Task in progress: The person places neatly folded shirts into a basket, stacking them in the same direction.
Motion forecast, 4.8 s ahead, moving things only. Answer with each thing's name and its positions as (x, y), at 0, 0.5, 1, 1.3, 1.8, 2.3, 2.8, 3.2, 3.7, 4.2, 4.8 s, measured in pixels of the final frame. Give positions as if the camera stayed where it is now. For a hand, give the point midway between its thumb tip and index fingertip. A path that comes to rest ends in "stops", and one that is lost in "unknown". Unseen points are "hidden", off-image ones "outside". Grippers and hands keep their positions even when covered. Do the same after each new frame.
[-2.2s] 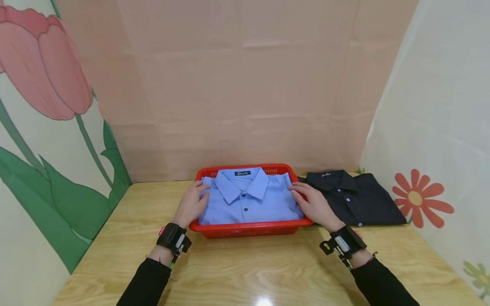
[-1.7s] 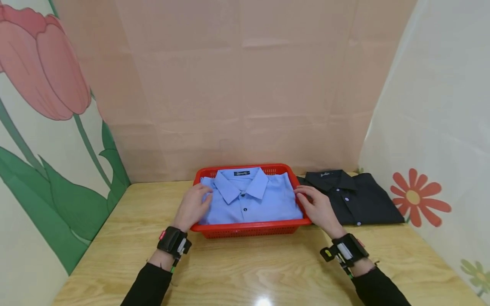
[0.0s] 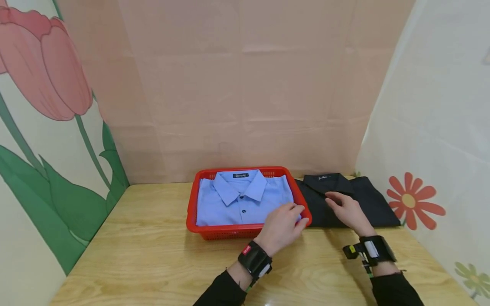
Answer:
folded black shirt: (345, 201) (345, 201) (345, 201) (345, 201) (345, 201) (345, 201) (349, 209) (351, 213) (353, 218) (359, 225) (359, 228)
left hand: (319, 216) (336, 226) (350, 239) (342, 241) (334, 235) (334, 233) (336, 234) (337, 246) (340, 241) (330, 224) (332, 224)
right hand: (338, 196) (365, 200) (385, 208) (390, 211) (395, 213) (398, 215) (404, 216) (408, 222) unknown

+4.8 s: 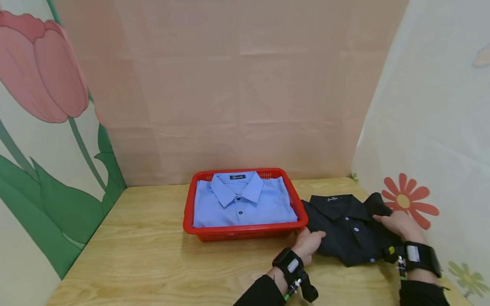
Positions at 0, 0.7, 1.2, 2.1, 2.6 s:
folded black shirt: (354, 229) (354, 223) (350, 212) (346, 192) (328, 189)
left hand: (328, 225) (346, 223) (341, 213) (315, 192) (291, 185)

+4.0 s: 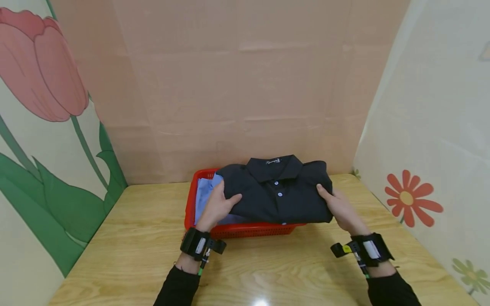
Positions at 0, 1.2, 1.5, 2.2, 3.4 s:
folded black shirt: (278, 191) (266, 192) (259, 191) (248, 193) (249, 195)
left hand: (251, 184) (239, 181) (233, 182) (225, 184) (225, 193)
right hand: (328, 185) (317, 187) (310, 184) (294, 187) (294, 189)

